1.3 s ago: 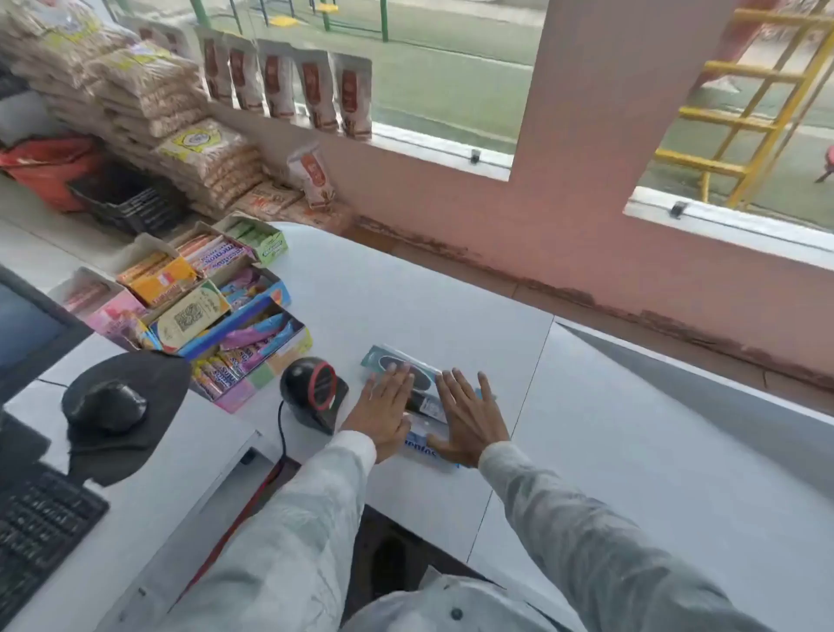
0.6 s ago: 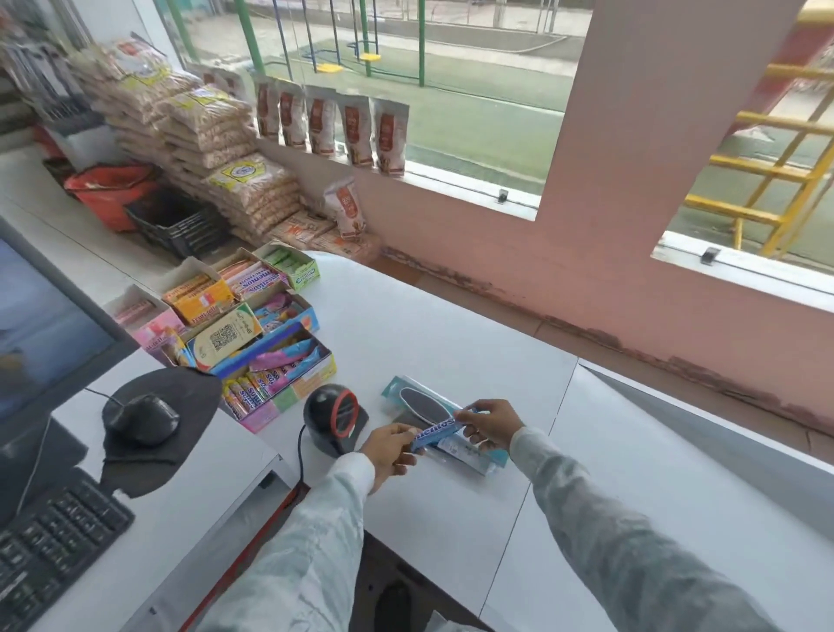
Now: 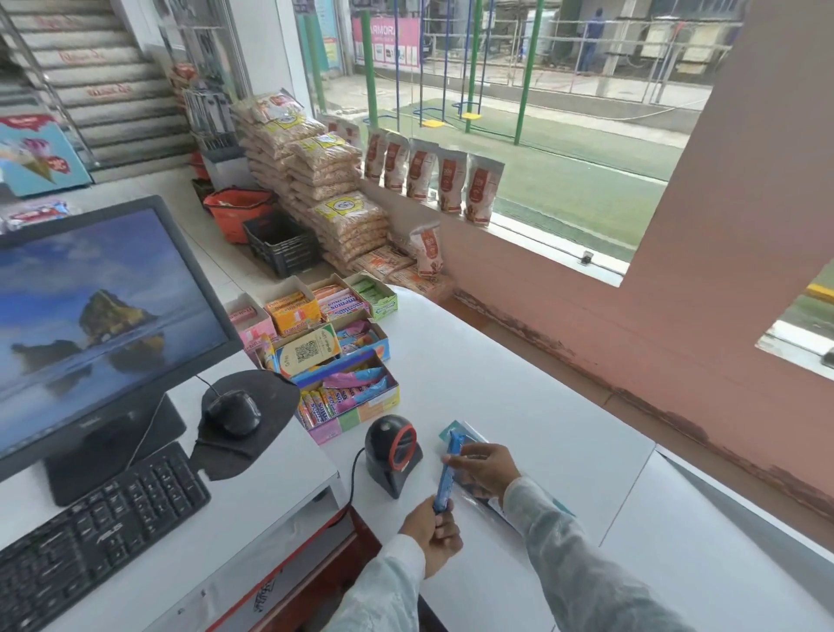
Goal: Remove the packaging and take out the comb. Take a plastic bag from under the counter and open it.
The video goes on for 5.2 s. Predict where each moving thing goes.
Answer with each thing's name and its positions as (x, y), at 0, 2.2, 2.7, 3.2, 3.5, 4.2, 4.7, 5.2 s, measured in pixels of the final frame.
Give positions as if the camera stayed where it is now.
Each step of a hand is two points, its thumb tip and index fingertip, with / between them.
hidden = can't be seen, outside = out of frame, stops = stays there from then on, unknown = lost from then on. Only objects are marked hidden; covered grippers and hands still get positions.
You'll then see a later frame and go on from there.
blue candy roll: (448, 473) (582, 521) stops
teal package with oval-headed brush: (493, 474) (451, 448) (448, 455) (561, 450) (548, 482) (532, 498) stops
black comb pack in clear wrapper: (487, 506) (487, 506) (487, 506) (487, 506) (512, 464) (469, 446) (464, 463) (488, 483)
right hand: (439, 462)/(452, 460) (457, 427)/(459, 444) (457, 436)/(462, 448) (561, 472)/(573, 474) (550, 481)/(564, 476) (438, 463)/(459, 443) (435, 476)/(452, 464) (529, 487)/(534, 460)

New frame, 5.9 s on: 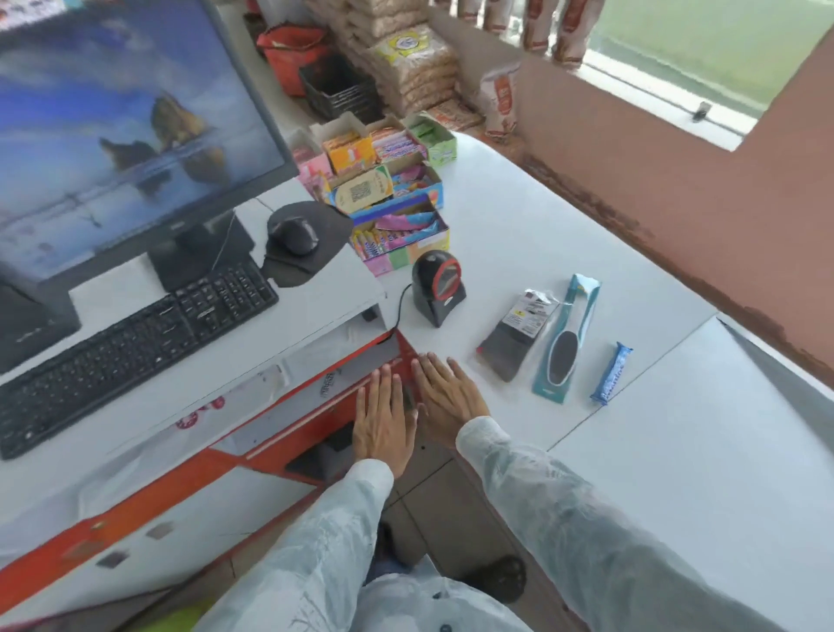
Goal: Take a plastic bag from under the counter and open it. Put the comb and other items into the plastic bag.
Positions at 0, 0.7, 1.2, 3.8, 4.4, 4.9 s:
white plastic bag with red logo: (208, 412) (208, 412) (207, 426) (665, 196) (572, 224) (531, 242)
left hand: (408, 406)/(387, 378) (185, 500)/(176, 459) (154, 496)/(170, 483) (672, 131)/(672, 137) (596, 149)/(601, 158) (547, 194)/(548, 201)
right hand: (416, 405)/(417, 359) (240, 433)/(214, 408) (277, 432)/(251, 438) (671, 212)/(684, 197) (519, 299)/(544, 293) (500, 338)/(508, 319)

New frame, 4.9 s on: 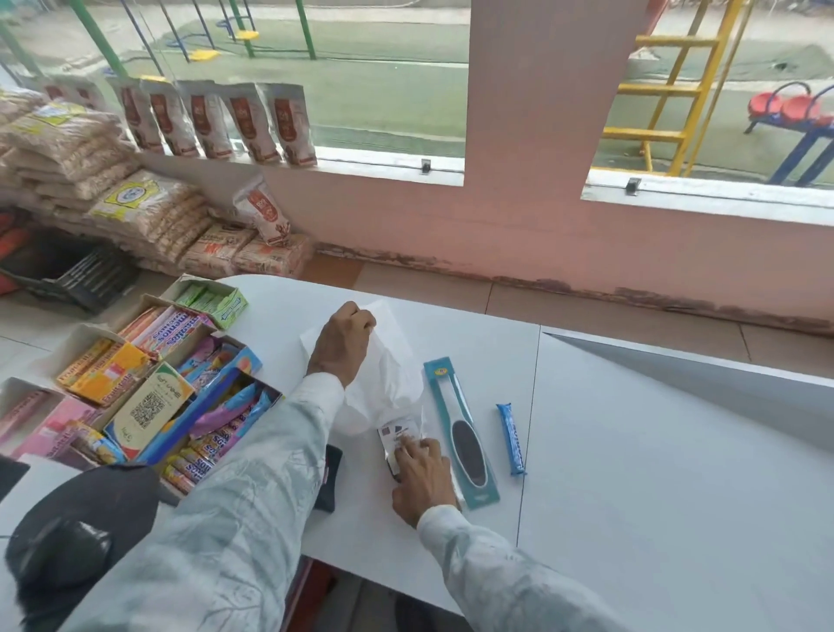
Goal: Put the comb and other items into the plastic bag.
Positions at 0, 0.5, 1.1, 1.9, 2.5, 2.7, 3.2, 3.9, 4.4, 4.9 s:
blue candy roll: (511, 438) (511, 438) (511, 438) (511, 438) (511, 438) (511, 438) (511, 438) (517, 419) (409, 394) hidden
teal package with oval-headed brush: (460, 431) (460, 431) (460, 431) (464, 412) (421, 405) (416, 412) (399, 388) (427, 410) hidden hidden
black comb pack in clear wrapper: (408, 456) (467, 420) (403, 354) (402, 382) hidden hidden hidden hidden hidden hidden
white plastic bag with red logo: (375, 371) (407, 390) (416, 381) (395, 373) (393, 372) (394, 371) (387, 399) (401, 404) (383, 404) (386, 393)
left hand: (363, 326)/(368, 330) (402, 332)/(407, 337) (403, 329)/(409, 330) (377, 350)/(386, 355) (366, 338)/(374, 339) (374, 343)/(383, 345) (400, 356)/(404, 355) (418, 383)/(419, 381) (408, 371)/(409, 367) (433, 495)/(424, 470)
right hand: (404, 481)/(399, 452) (477, 415)/(475, 419) (408, 358)/(403, 348) (474, 469)/(462, 441) (475, 479)/(456, 451) (477, 480)/(457, 459) (422, 417)/(411, 397) (540, 450)/(523, 427) (424, 401)/(416, 392) (483, 428)/(489, 412)

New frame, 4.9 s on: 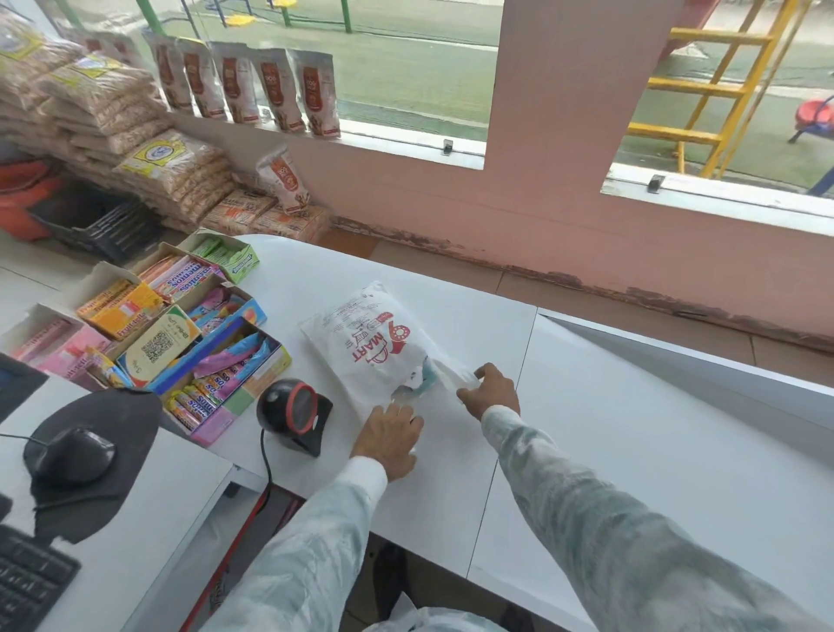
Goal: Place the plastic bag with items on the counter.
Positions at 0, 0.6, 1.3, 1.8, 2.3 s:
white plastic bag with red logo: (378, 352) (383, 356) (452, 269) (611, 286) (630, 432)
left hand: (412, 450)/(406, 427) (426, 454)/(415, 404) (348, 189)/(345, 174) (528, 195)/(535, 202) (537, 313)/(548, 319)
right hand: (467, 394)/(475, 381) (446, 325)/(453, 329) (497, 140)/(510, 137) (694, 192)/(720, 182) (606, 388)/(603, 383)

